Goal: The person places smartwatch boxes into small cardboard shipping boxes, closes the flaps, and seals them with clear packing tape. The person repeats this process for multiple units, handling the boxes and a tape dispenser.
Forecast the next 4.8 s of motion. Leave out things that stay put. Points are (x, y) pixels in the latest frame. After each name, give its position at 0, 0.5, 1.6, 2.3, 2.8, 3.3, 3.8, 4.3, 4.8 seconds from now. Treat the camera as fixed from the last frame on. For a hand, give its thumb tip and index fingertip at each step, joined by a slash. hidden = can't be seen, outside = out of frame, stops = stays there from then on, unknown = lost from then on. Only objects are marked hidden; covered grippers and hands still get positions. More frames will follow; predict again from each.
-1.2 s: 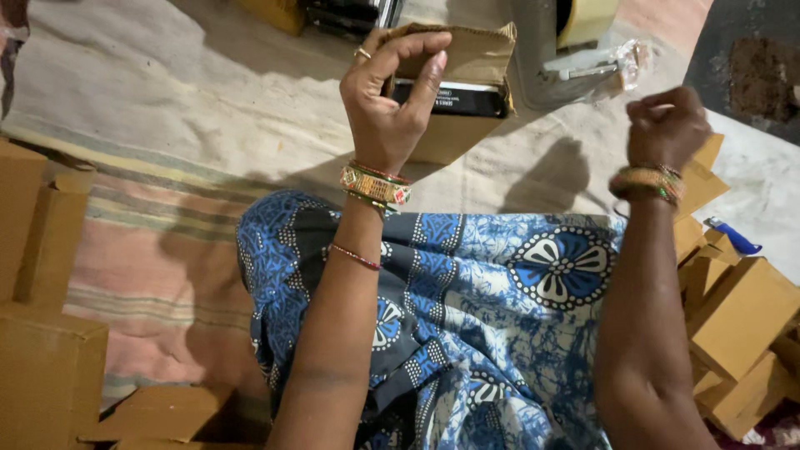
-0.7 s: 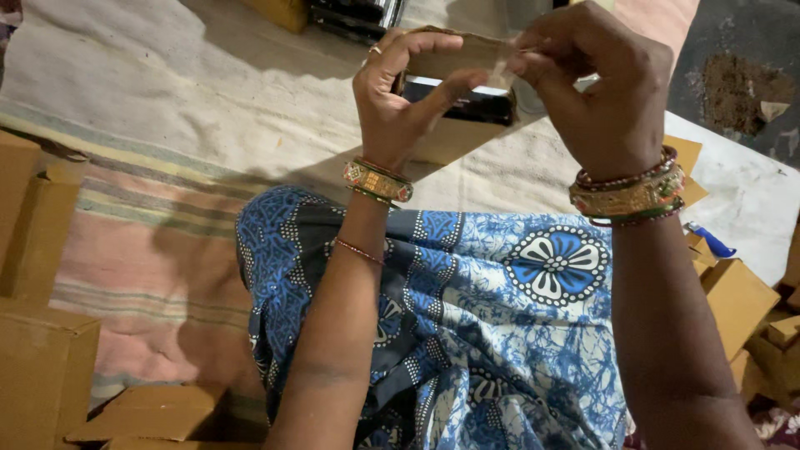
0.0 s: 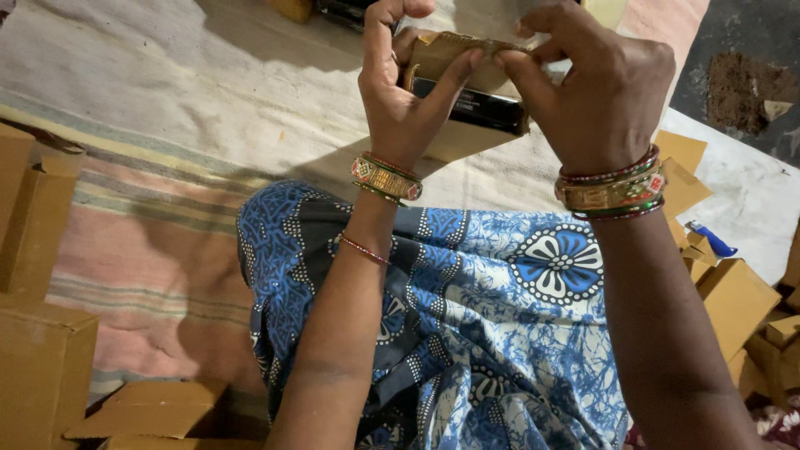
strip of clear tape: (498, 46) (523, 49) (494, 48) (492, 49) (496, 44) (483, 38) (485, 44) (487, 49) (494, 45)
left hand: (474, 56)/(430, 14) (477, 53)/(461, 42) (480, 62)/(446, 35) (467, 54)/(443, 43) (466, 47)/(442, 46) (460, 44)/(432, 18) (483, 68)/(478, 34) (472, 57)/(467, 37) (468, 56)/(455, 23)
right hand: (512, 48)/(531, 27) (525, 68)/outside (519, 49)/(537, 41) (515, 60)/(535, 55) (528, 43)/(554, 43) (502, 69)/(507, 43) (501, 57)/(506, 41) (503, 60)/(500, 41) (516, 50)/(526, 46)

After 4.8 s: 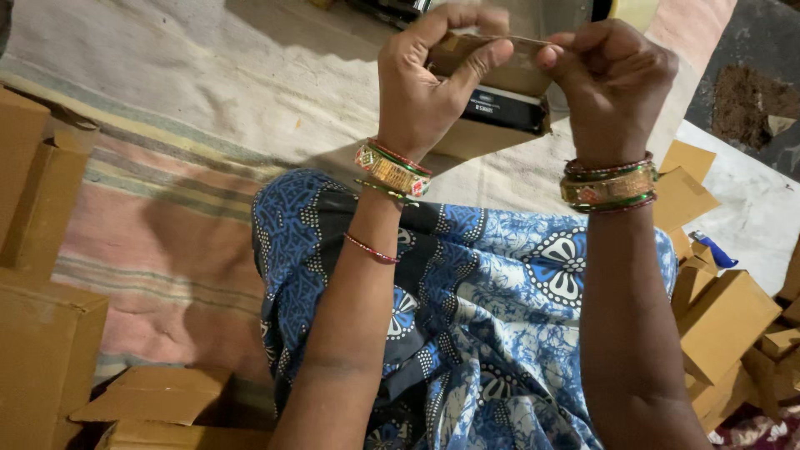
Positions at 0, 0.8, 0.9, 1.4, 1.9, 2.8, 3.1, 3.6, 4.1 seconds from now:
small open cardboard shipping box: (490, 103) (492, 91) (494, 91) (496, 93) (498, 90) (505, 90) (487, 90) (497, 93) (481, 98)
strip of clear tape: hidden hidden hidden hidden (645, 81) (563, 66) (478, 22) (496, 23) hidden
left hand: (503, 49)/(492, 15) (452, 2)/(466, 17) (469, 17)/(467, 22) (485, 30)/(483, 19) (469, 18)/(476, 14) (462, 6)/(486, 8) (456, 9)/(480, 7) (472, 20)/(479, 19) (456, 23)/(472, 25)
right hand: (547, 47)/(558, 44) (672, 33)/(653, 31) (649, 42)/(677, 33) (632, 44)/(631, 57) (658, 99)/(656, 100) (580, 65)/(584, 64) (516, 34)/(519, 29) (542, 29)/(584, 8) (498, 55)/(494, 29)

